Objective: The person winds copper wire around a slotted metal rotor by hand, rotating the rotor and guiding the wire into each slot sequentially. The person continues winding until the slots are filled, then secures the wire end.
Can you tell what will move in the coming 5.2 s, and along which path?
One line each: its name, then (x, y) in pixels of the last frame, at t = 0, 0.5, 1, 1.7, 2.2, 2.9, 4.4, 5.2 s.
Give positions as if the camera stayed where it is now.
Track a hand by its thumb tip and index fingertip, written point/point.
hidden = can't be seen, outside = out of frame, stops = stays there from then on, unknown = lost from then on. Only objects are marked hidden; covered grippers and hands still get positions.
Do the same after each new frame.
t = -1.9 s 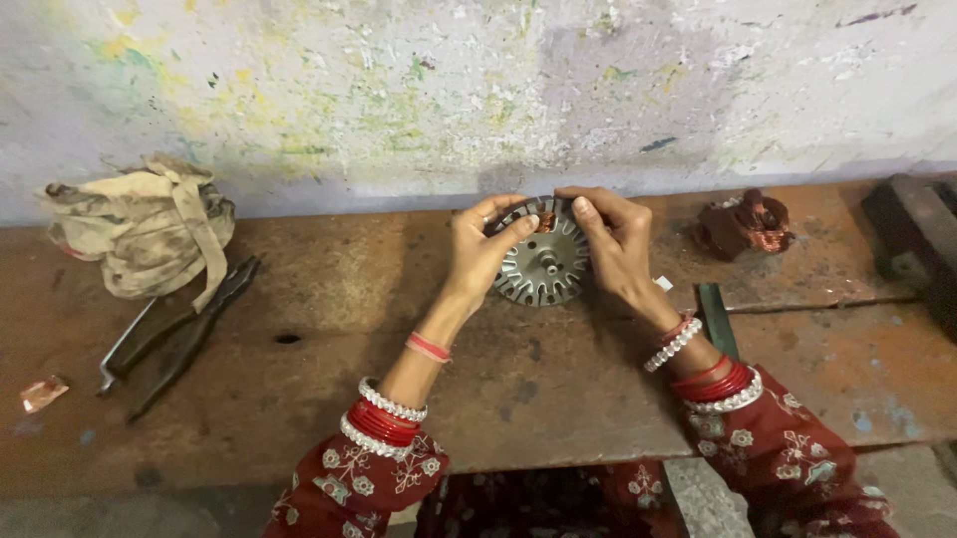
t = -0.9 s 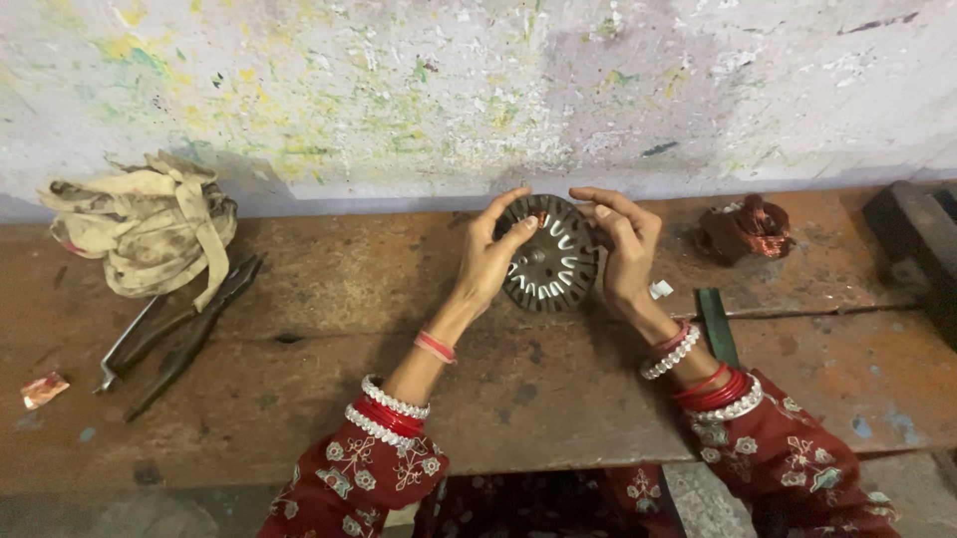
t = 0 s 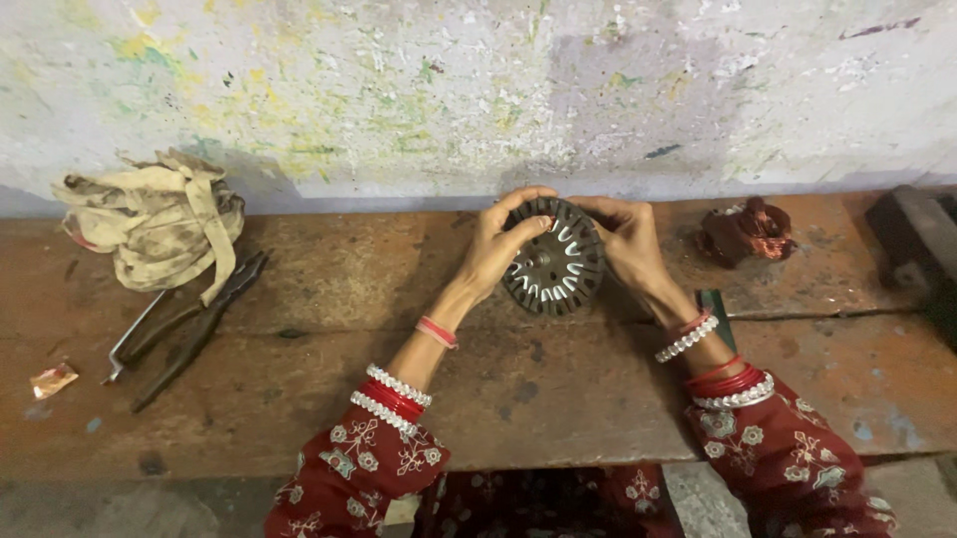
slotted metal rotor with shaft and copper winding: (552, 256) (535, 259) (515, 259) (515, 265) (525, 261) (538, 265) (540, 257) (545, 253)
left hand: (547, 222)/(554, 198) (528, 205)/(540, 186) (522, 244)/(527, 182) (521, 262)/(538, 181) (541, 253)/(550, 197) (565, 256)/(555, 202) (524, 226)/(530, 200) (513, 210)/(525, 198)
right hand: (574, 221)/(568, 201) (557, 231)/(549, 213) (546, 235)/(530, 216) (537, 240)/(530, 223) (550, 226)/(545, 210) (559, 227)/(558, 214) (554, 231)/(554, 200) (566, 217)/(561, 198)

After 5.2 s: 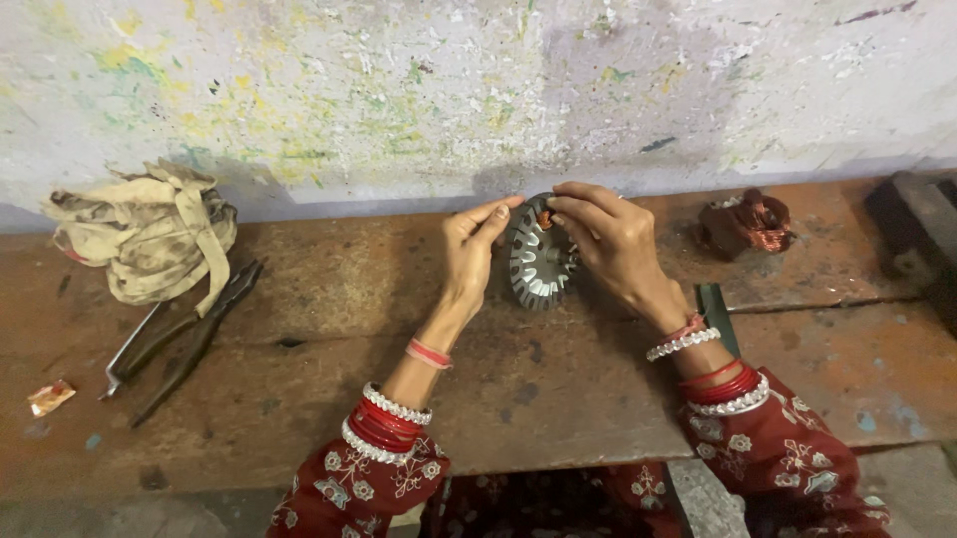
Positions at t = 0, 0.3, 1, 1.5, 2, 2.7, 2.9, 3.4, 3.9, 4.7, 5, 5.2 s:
slotted metal rotor with shaft and copper winding: (541, 254) (540, 252) (543, 253) (540, 253) (540, 251) (535, 249) (534, 249) (547, 243) (552, 244) (572, 252) (566, 253) (564, 252)
left hand: (507, 211)/(519, 199) (510, 214)/(520, 202) (514, 223)/(523, 204) (514, 226)/(525, 204) (509, 224)/(521, 207) (512, 230)/(520, 205) (512, 230)/(519, 201) (521, 234)/(525, 209) (526, 226)/(530, 202) (553, 223)/(553, 212) (549, 225)/(545, 213) (547, 226)/(541, 216)
right hand: (561, 217)/(555, 198) (554, 210)/(554, 200) (566, 211)/(554, 203) (548, 221)/(550, 205) (557, 208)/(552, 188) (500, 294)/(556, 167) (499, 303)/(566, 183) (525, 288)/(557, 163) (574, 267)/(543, 172) (596, 253)/(560, 185) (582, 258)/(554, 188) (577, 259)/(550, 189)

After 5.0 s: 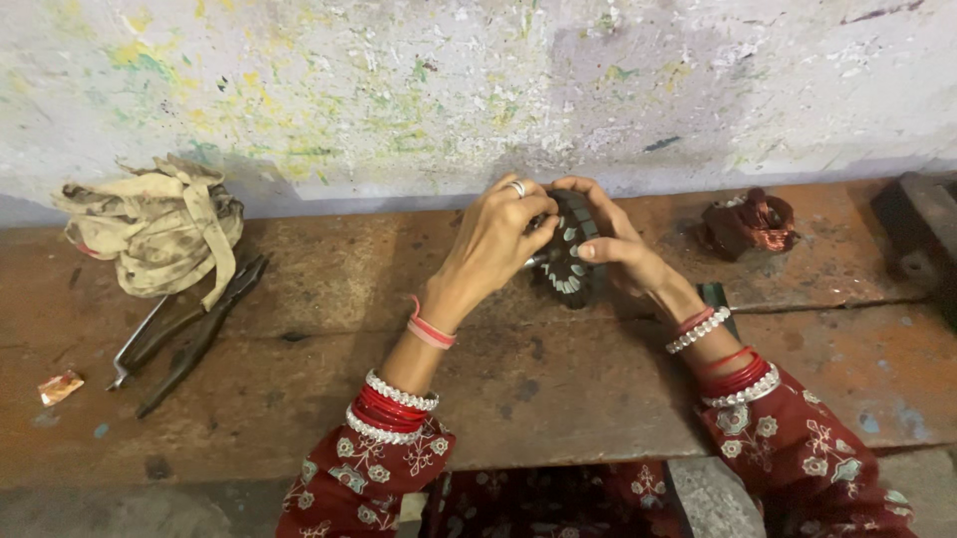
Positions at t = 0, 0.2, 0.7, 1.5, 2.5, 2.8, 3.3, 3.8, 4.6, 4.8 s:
slotted metal rotor with shaft and copper winding: (570, 250) (567, 249) (551, 247) (552, 251) (552, 244) (555, 236) (562, 234) (570, 235) (556, 223) (558, 223)
left hand: (553, 221)/(549, 210) (551, 222)/(545, 213) (530, 215)/(535, 200) (538, 209)/(539, 200) (535, 204)/(531, 200) (523, 196)/(519, 199) (548, 206)/(557, 198) (543, 202)/(546, 205) (549, 216)/(547, 202) (555, 219)/(551, 195)
right hand: (586, 255)/(559, 186) (580, 256)/(554, 186) (558, 252)/(548, 181) (569, 214)/(572, 203) (562, 237)/(573, 194) (570, 225)/(572, 197) (585, 198)/(584, 174) (561, 249)/(584, 210) (566, 212)/(573, 192) (570, 207)/(571, 199)

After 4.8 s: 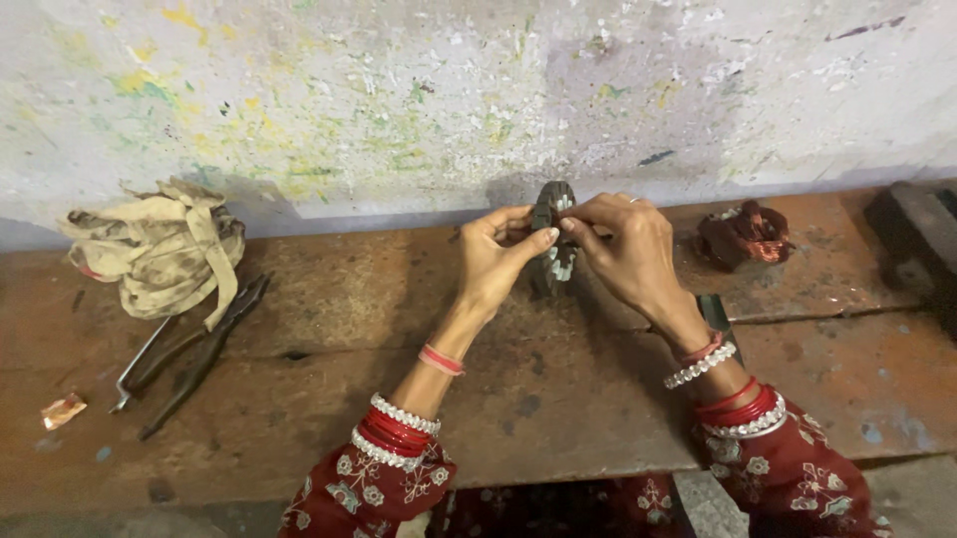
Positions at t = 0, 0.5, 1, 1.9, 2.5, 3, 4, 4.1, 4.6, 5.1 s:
left hand: (552, 235)/(547, 212) (554, 234)/(549, 214) (544, 228)/(543, 222) (532, 223)/(531, 219) (531, 221)/(536, 214) (532, 223)/(540, 215) (532, 229)/(534, 210) (531, 229)/(535, 211) (531, 237)/(536, 207) (518, 231)/(515, 189)
right hand: (566, 224)/(567, 216) (578, 216)/(569, 218) (578, 226)/(572, 225) (572, 230)/(567, 216) (581, 235)/(566, 222) (569, 239)/(568, 221) (574, 238)/(567, 201) (572, 227)/(564, 198) (534, 293)/(569, 182) (582, 268)/(562, 198)

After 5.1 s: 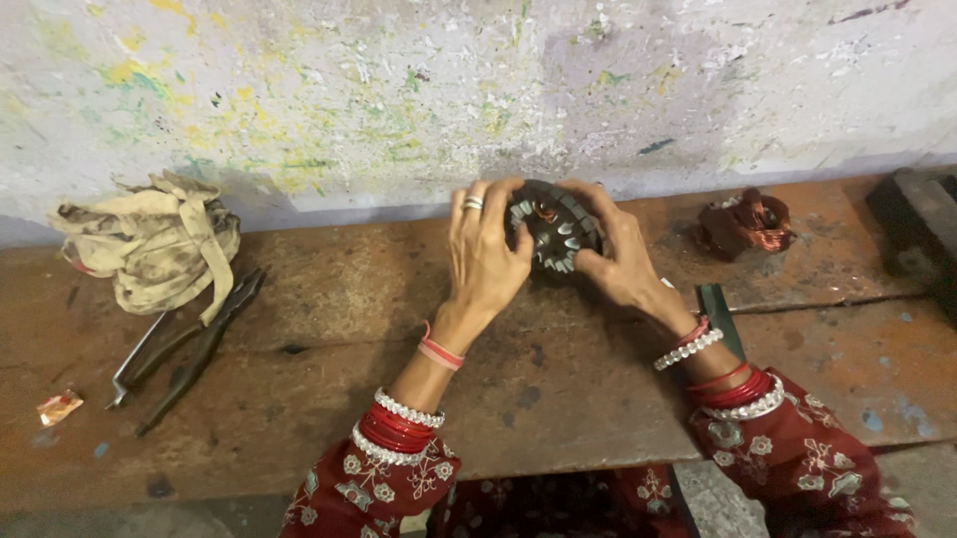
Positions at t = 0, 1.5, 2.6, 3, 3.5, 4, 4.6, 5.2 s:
slotted metal rotor with shaft and copper winding: (552, 229) (551, 223) (541, 228) (542, 237) (541, 247) stops
left hand: (517, 221)/(514, 178) (554, 230)/(546, 186) (512, 209)/(518, 190) (526, 210)/(532, 195) (524, 213)/(520, 209) stops
right hand: (582, 258)/(561, 187) (564, 215)/(575, 203) (521, 276)/(568, 164) (536, 285)/(560, 171) (563, 273)/(539, 180) (559, 271)/(532, 190) (569, 213)/(559, 187) (557, 219)/(552, 198)

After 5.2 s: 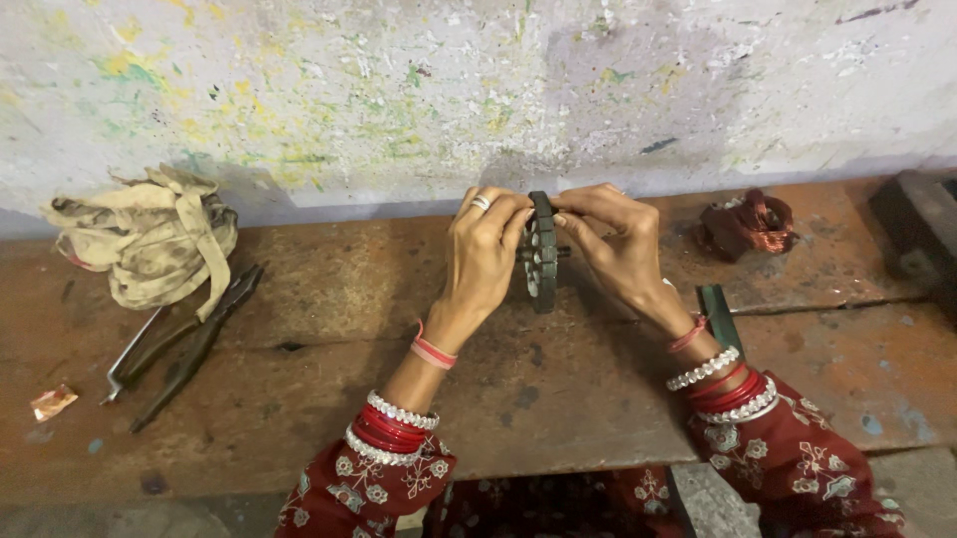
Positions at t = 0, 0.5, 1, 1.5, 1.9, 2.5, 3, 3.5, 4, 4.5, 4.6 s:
left hand: (527, 210)/(523, 204) (525, 214)/(534, 198) (522, 218)/(529, 202) (524, 214)/(531, 201) (525, 213)/(530, 200) (528, 214)/(537, 196) (521, 213)/(530, 200) (527, 214)/(539, 198) stops

